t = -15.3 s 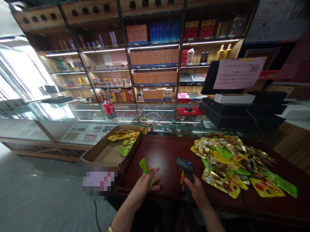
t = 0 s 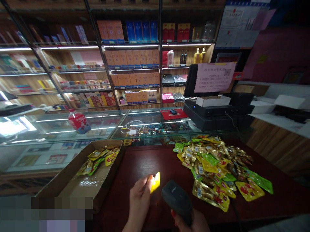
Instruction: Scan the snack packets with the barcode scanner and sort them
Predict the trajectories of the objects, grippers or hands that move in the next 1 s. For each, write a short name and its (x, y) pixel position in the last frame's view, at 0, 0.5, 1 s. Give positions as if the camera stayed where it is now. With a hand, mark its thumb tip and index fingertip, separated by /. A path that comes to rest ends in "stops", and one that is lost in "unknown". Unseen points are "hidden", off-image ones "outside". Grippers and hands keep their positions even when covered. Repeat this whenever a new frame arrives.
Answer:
yellow snack packet: (155, 182) (155, 188) (160, 193)
left hand: (152, 179)/(154, 176) (150, 182)/(152, 179) (155, 183)/(159, 184)

